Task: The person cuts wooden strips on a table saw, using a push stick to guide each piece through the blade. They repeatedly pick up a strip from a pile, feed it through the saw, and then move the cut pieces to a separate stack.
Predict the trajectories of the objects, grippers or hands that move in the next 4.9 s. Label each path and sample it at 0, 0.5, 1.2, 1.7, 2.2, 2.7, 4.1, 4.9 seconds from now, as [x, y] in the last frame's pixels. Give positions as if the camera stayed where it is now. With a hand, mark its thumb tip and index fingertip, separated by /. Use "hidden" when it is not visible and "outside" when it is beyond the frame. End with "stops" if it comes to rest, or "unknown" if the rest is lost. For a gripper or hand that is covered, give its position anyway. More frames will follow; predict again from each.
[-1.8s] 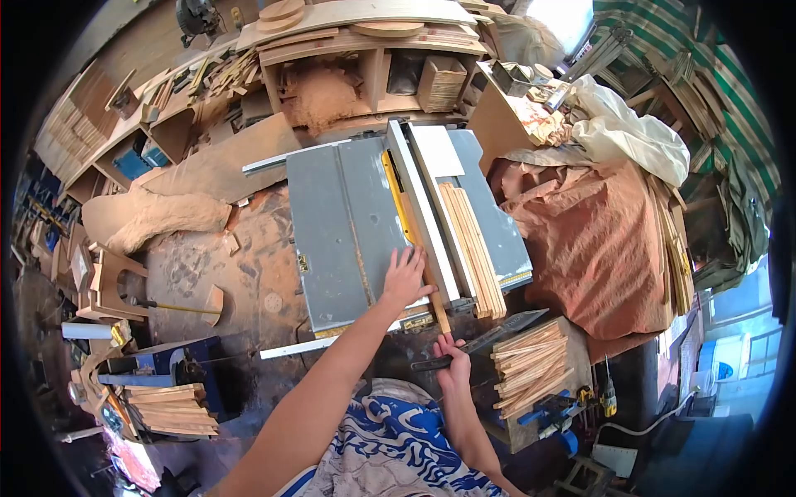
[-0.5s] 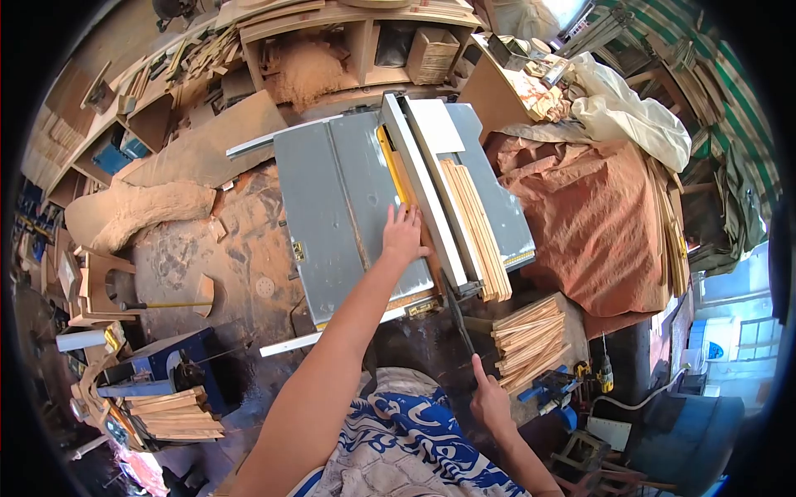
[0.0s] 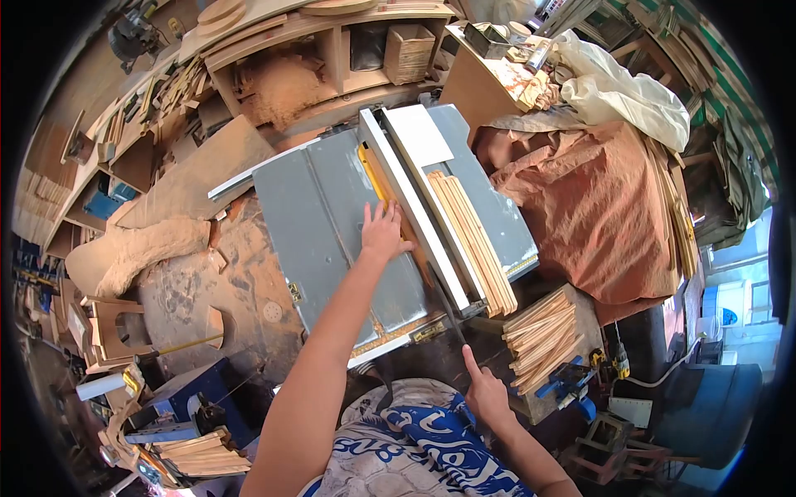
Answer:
black plastic push stick: [453, 319] [420, 254] [417, 164] [440, 200] [467, 244] [496, 295] [504, 375] [483, 346]
narrow wooden strip: [399, 215] [375, 153] [314, 100] [182, 404] [201, 470] hidden hidden hidden
narrow wooden strip: hidden hidden hidden hidden hidden [452, 319] [446, 315] [428, 274]
left hand: [415, 244]/[395, 202] [387, 184]/[369, 147] [321, 106]/[312, 99] [195, 403]/[181, 405] [202, 468]/[204, 481] [224, 430]/[216, 423] [456, 333]/[440, 300] [443, 292]/[419, 249]
right hand: [475, 382]/[470, 344] [445, 316]/[439, 270] [431, 216]/[433, 182] [490, 276]/[495, 272] [513, 270]/[528, 248] [473, 358]/[481, 353] [475, 372]/[480, 369] [461, 337]/[462, 335]

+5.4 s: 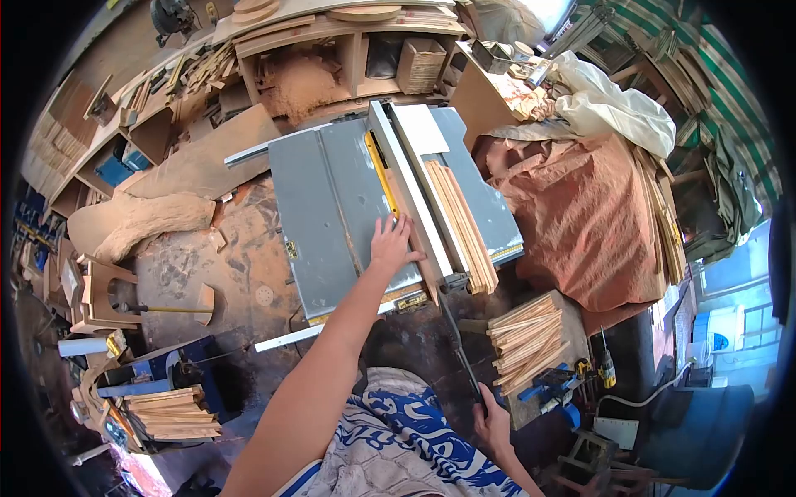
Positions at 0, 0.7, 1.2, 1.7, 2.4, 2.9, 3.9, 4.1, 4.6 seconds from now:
black plastic push stick: [461, 352] [456, 333] [450, 314] [444, 290] [418, 226] [398, 159] hidden hidden hidden
narrow wooden strip: [414, 236] [410, 230] [410, 215] [403, 188] [386, 140] [374, 100] [173, 396] [180, 430] [172, 419]
left hand: [426, 255]/[408, 215] [424, 252]/[406, 212] [420, 235]/[403, 197] [415, 213]/[399, 177] [394, 164]/[381, 136] [370, 122]/[362, 99] [175, 388]/[167, 390] [175, 424]/[172, 427] [172, 419]/[169, 428]
right hand: [478, 405]/[482, 381] [476, 387]/[473, 358] [466, 373]/[465, 337] [460, 347]/[458, 308] [437, 283]/[434, 242] [409, 209]/[407, 175] [472, 246]/[480, 245] [477, 256]/[485, 249] [495, 254]/[508, 245]

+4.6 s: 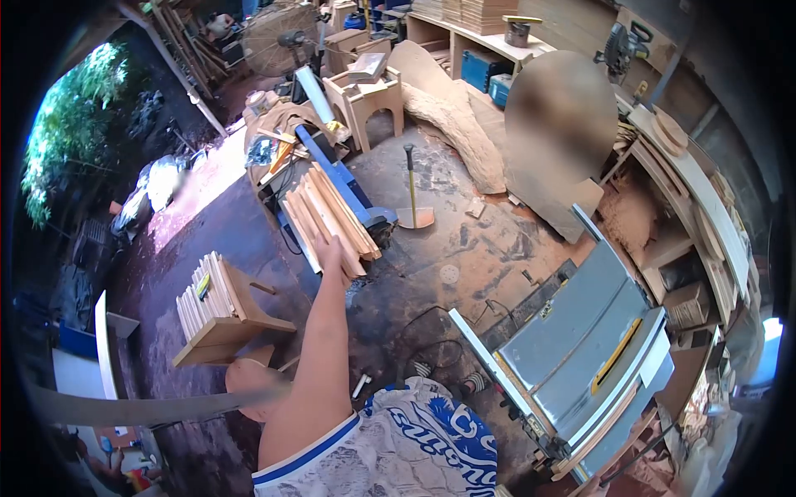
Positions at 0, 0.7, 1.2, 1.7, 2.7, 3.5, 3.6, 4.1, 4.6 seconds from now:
black plastic push stick: hidden [578, 411] [552, 485] [551, 467] [524, 487] [526, 480] [525, 482] [538, 471] [559, 452]
narrow wooden strip: hidden [545, 405] [558, 446] [560, 442] [577, 424] [600, 409] [603, 408] [600, 402] [618, 385]
left hand: [335, 232]/[319, 227] [556, 390]/[564, 385] [572, 443]/[579, 435] [553, 447]/[574, 429] [569, 435]/[594, 409] [585, 418]/[609, 389] [585, 417]/[610, 389] [587, 415]/[610, 387] [603, 398]/[622, 371]
right hand: [602, 470]/[607, 475] [526, 447]/[533, 439] [495, 493]/[502, 494] [514, 479]/[520, 483] [525, 470]/[528, 475] outside outside outside/[527, 491] [519, 488]/[551, 472]

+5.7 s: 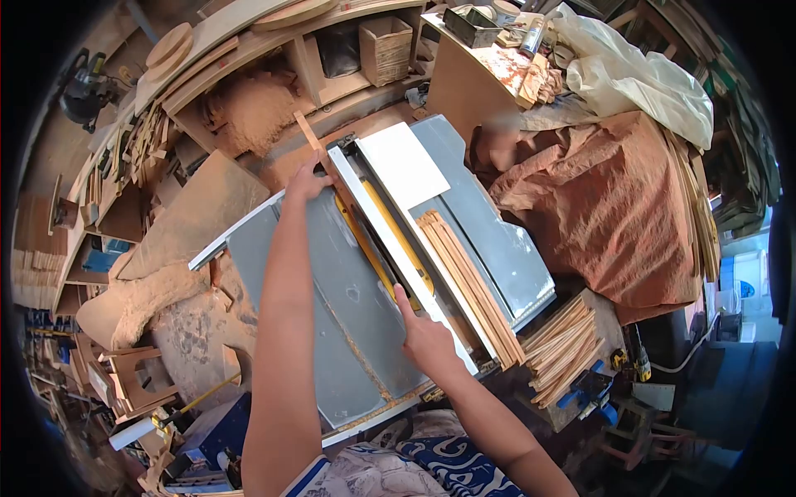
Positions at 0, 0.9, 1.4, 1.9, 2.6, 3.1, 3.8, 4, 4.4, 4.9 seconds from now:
black plastic push stick: [383, 260] hidden hidden [424, 477] [433, 420] [439, 464] [441, 458] [446, 461] [444, 469] [437, 471]
narrow wooden strip: [323, 159] [192, 459] outside hidden hidden hidden hidden hidden hidden hidden
left hand: [336, 179]/[317, 148] [194, 460]/[195, 452] outside outside outside [423, 466]/[423, 458] [433, 423]/[433, 405] [446, 405]/[449, 385] [433, 421]/[438, 405] [420, 440]/[423, 430]
right hand: [414, 336]/[402, 283] [505, 332]/[505, 329] [503, 343]/[504, 337] [464, 476]/[454, 465] [440, 439]/[441, 433] [463, 478]/[459, 464] [468, 475]/[465, 461] [471, 481]/[470, 466] [456, 491]/[459, 479] [447, 494]/[451, 480]

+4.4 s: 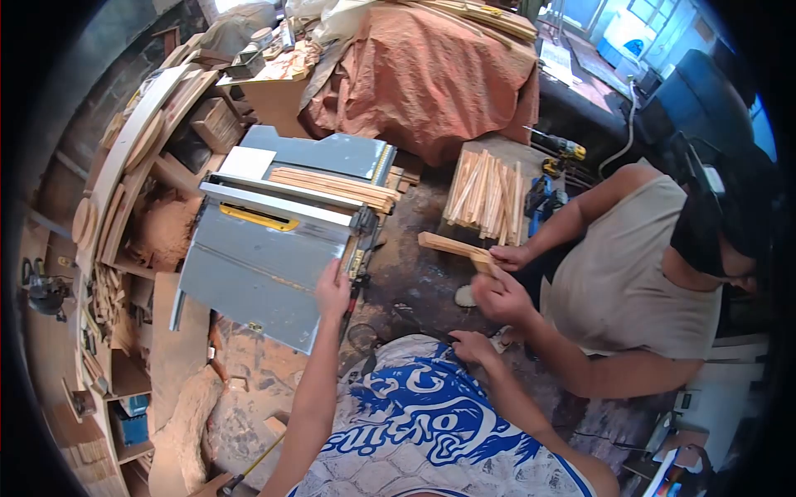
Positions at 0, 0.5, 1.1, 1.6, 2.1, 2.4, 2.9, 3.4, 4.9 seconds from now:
black plastic push stick: [424, 328] [426, 338] [448, 334] [469, 337] [383, 238] [386, 241] [407, 218] [425, 230] [425, 233]
narrow wooden strip: hidden hidden [447, 207] [358, 239] [344, 256] [357, 259] [351, 241] stops
left hand: [346, 272]/[338, 257] [350, 295]/[347, 287] [411, 244]/[407, 229] [360, 233]/[371, 239] [336, 248]/[347, 252] [369, 286]/[379, 284] [335, 305]/[340, 296] [328, 293]/[328, 281] [332, 294]/[333, 284]
right hand: [456, 342]/[452, 331] [455, 353]/[452, 341] [468, 355]/[469, 356] [486, 374]/[488, 366] [410, 278]/[416, 270] [413, 277]/[418, 272] [403, 251]/[412, 249] [406, 258]/[413, 250] [404, 257]/[409, 256]

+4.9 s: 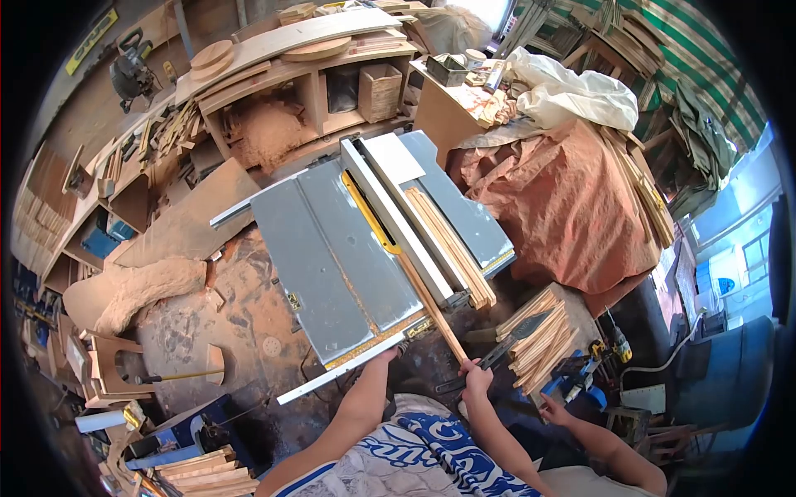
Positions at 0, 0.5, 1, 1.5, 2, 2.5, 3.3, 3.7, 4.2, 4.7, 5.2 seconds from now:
black plastic push stick: [496, 353] [495, 343] [486, 330] [480, 340] [464, 319] [462, 310] [453, 332] [451, 332] [457, 367] hidden hidden
narrow wooden strip: [433, 308] [432, 302] [425, 284] [420, 287] [408, 265] [401, 261] [399, 257] [402, 256] [397, 251] [401, 247] [408, 250]
left hand: [375, 326]/[382, 320] [428, 332]/[424, 317] [435, 309]/[416, 277] [434, 308]/[412, 275] [421, 286]/[398, 255] [418, 280]/[395, 250] [416, 276]/[392, 246] [416, 274]/[392, 242] [413, 271]/[389, 240] [415, 271]/[393, 241] [417, 273]/[398, 241]
right hand: [465, 357]/[471, 360] [462, 346]/[468, 350] [454, 330]/[460, 334] [450, 339]/[456, 339] [432, 327]/[442, 318] [456, 355]/[458, 342] [480, 378]/[469, 349] [476, 378]/[469, 351] [434, 365]/[434, 363] [394, 338]/[385, 332] [395, 345]/[389, 346]

